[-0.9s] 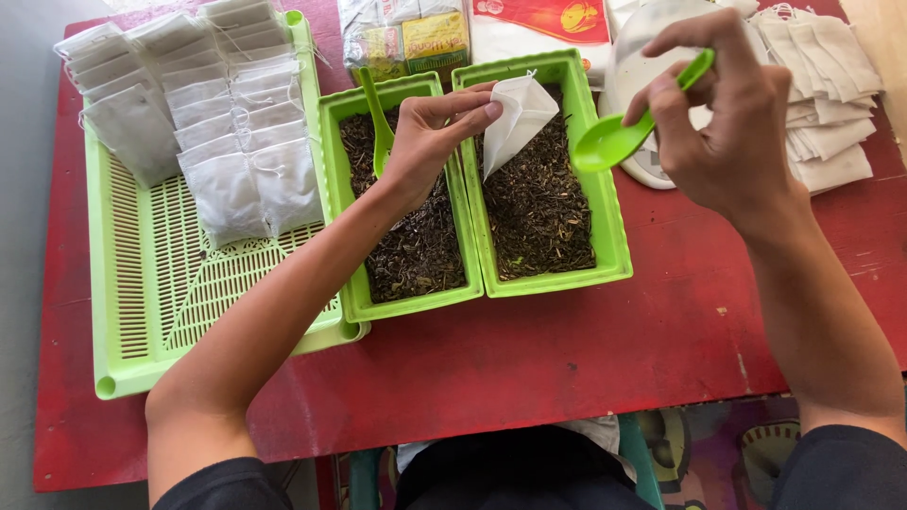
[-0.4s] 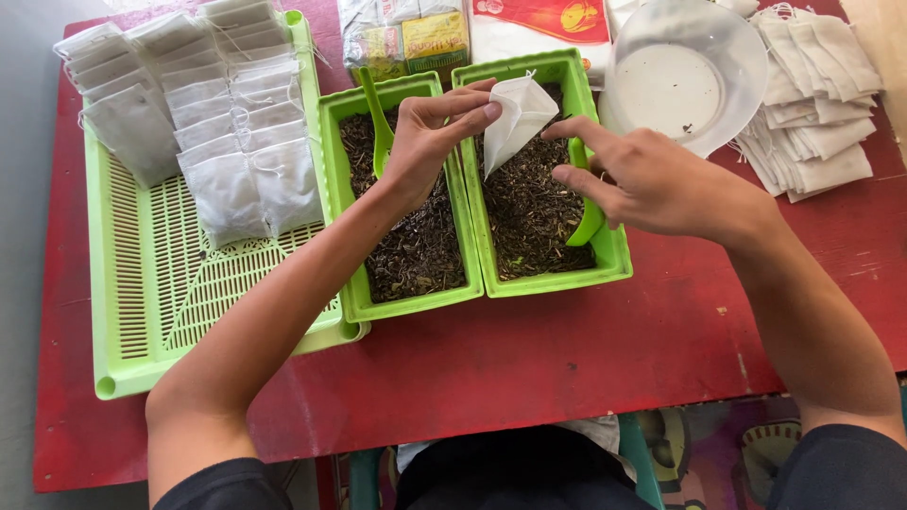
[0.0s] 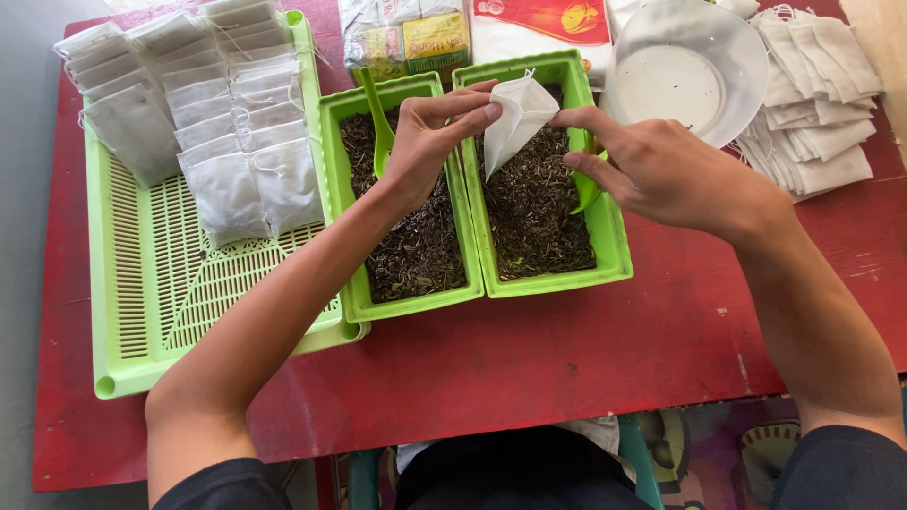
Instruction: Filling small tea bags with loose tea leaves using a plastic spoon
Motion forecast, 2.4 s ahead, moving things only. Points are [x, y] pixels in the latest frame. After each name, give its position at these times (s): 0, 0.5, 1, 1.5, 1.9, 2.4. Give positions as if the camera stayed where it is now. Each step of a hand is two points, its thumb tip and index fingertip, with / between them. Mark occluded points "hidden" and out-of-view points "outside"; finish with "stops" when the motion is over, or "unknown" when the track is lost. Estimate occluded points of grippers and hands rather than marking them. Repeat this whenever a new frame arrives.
green plastic spoon: [588, 181] [603, 150] [590, 149] [593, 137] [629, 69] [592, 66]
right hand: [568, 167]/[554, 125] [602, 138]/[586, 98] [595, 128]/[587, 98] [613, 91]/[597, 78] [681, 19]/[685, 24] [618, 85]/[621, 79]

